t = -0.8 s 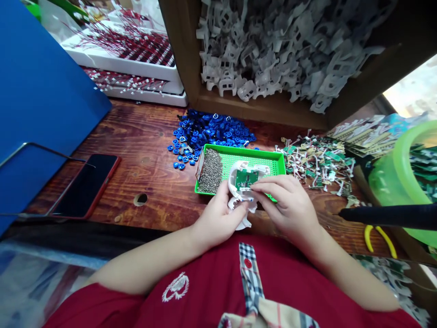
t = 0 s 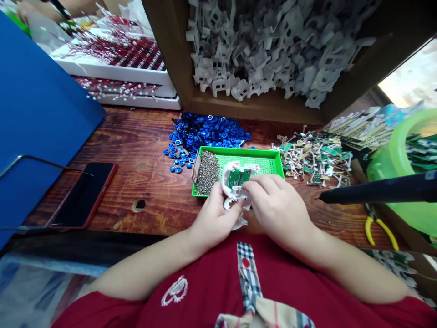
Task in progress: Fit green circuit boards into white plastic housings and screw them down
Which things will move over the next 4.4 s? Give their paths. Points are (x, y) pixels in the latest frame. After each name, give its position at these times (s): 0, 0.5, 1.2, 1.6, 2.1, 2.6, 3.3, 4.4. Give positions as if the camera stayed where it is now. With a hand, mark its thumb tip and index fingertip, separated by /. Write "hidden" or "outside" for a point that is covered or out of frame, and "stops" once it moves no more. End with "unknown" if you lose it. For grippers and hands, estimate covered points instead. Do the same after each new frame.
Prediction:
white plastic housing: (237, 190) (236, 191) (235, 192) (233, 196) (237, 203) (235, 202) (218, 200) (225, 189)
large green circuit board: (239, 179) (240, 179) (236, 180) (234, 183) (238, 188) (236, 186) (218, 181) (223, 173)
left hand: (243, 199)/(237, 188) (243, 197)/(237, 183) (240, 203)/(233, 194) (232, 186)/(232, 182) (235, 191)/(233, 179) (233, 189)/(232, 180) (219, 193)/(220, 180) (236, 208)/(223, 173)
right hand: (249, 195)/(246, 188) (250, 196)/(246, 192) (245, 196)/(243, 191) (240, 201)/(239, 196) (246, 193)/(245, 186) (244, 192)/(245, 188) (248, 146)/(253, 145) (234, 208)/(228, 199)

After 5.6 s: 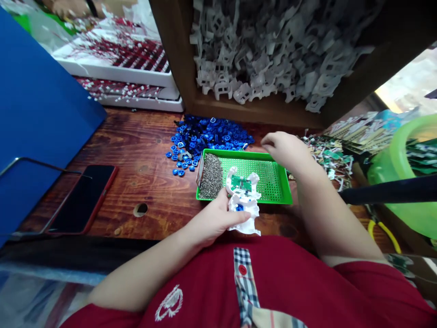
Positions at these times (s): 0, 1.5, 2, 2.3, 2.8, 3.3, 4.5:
small green circuit board with wire: hidden (255, 197) (253, 196) (249, 201) (255, 189) (261, 181) (254, 196)
left hand: (254, 213)/(244, 191) (253, 213)/(258, 204) (244, 204)/(247, 193) (242, 205)/(251, 200) (185, 145)/(187, 146) (186, 142)/(183, 138) (261, 204)/(253, 200)
right hand: (263, 147)/(260, 147) (265, 200)/(264, 190) (264, 205)/(267, 190) (262, 209)/(259, 204) (263, 197)/(261, 191) (269, 188)/(273, 180) (267, 208)/(264, 203)

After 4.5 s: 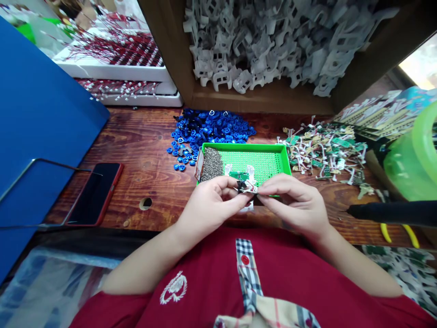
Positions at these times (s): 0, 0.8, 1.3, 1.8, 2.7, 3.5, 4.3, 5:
large green circuit board: (239, 176) (239, 176) (239, 176) (239, 176) (239, 176) (245, 173) (239, 166) (235, 165)
small green circuit board with wire: (249, 190) (250, 189) (250, 190) (248, 187) (272, 156) (262, 158) (242, 194) (235, 193)
small dark plastic piece: (241, 186) (240, 189) (240, 191) (244, 187) (266, 156) (256, 163) (244, 203) (237, 199)
left hand: (255, 198)/(249, 193) (253, 199)/(248, 194) (252, 199)/(246, 197) (253, 197)/(244, 198) (227, 199)/(217, 209) (250, 218)/(249, 185) (248, 217)/(243, 175) (240, 196)/(241, 173)
right hand: (263, 200)/(259, 196) (263, 195)/(257, 187) (262, 193)/(256, 189) (264, 198)/(256, 188) (271, 168)/(273, 155) (261, 178)/(267, 156) (256, 213)/(249, 190) (250, 211)/(240, 191)

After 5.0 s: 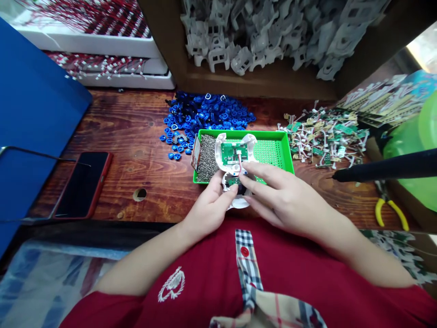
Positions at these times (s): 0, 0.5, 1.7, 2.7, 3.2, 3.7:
white plastic housing: (236, 169) (235, 167) (237, 167) (233, 173) (229, 163) (235, 159)
small green circuit board with wire: (234, 181) (238, 181) (238, 178) (234, 185) (232, 172) (238, 167)
dark electric screwdriver: (395, 169) (395, 169) (395, 169) (395, 169) (387, 168) (382, 167)
left hand: (240, 185)/(241, 160) (239, 185)/(233, 156) (240, 184)/(241, 172) (240, 188)/(240, 178) (248, 179)/(245, 166) (255, 175)/(253, 162)
right hand: (250, 199)/(240, 179) (249, 188)/(249, 177) (247, 190)/(251, 181) (254, 202)/(250, 187) unknown

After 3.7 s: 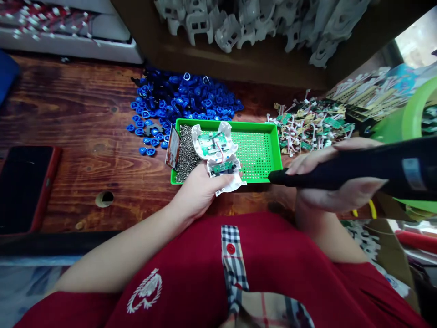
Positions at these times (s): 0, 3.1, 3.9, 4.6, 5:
white plastic housing: (218, 159) (213, 157) (215, 158) (260, 156) (257, 151)
large green circuit board: (214, 144) (206, 144) (207, 144) (254, 141) (253, 139)
small green circuit board with wire: (223, 168) (219, 168) (218, 167) (259, 164) (257, 157)
dark electric screwdriver: (372, 170) (364, 151) (356, 147) (390, 164) (412, 162)
left hand: (242, 177)/(240, 161) (235, 174)/(234, 159) (236, 173)/(234, 154) (276, 177)/(280, 165) (269, 165)/(272, 156)
right hand: (371, 175)/(338, 150) (393, 144)/(354, 132) (325, 151)/(307, 136) unknown

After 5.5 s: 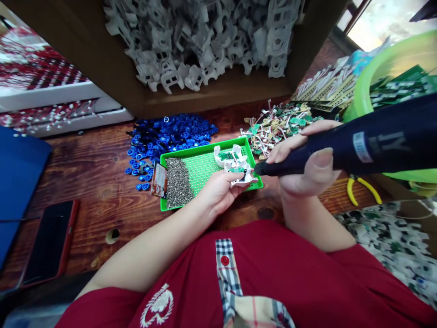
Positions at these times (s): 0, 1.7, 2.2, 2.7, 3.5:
white plastic housing: (236, 166) (193, 182) (196, 183) (194, 185) (187, 186)
large green circuit board: (229, 157) (186, 172) (189, 171) (187, 174) (179, 175)
small green circuit board with wire: (237, 170) (197, 190) (199, 190) (198, 191) (192, 194)
dark electric screwdriver: (358, 144) (269, 140) hidden hidden (273, 137)
left hand: (247, 175)/(247, 166) (211, 192)/(210, 181) (209, 193)/(210, 176) (210, 194)/(207, 179) (205, 197)/(205, 182)
right hand: (323, 151)/(305, 137) (243, 157)/(238, 144) unknown

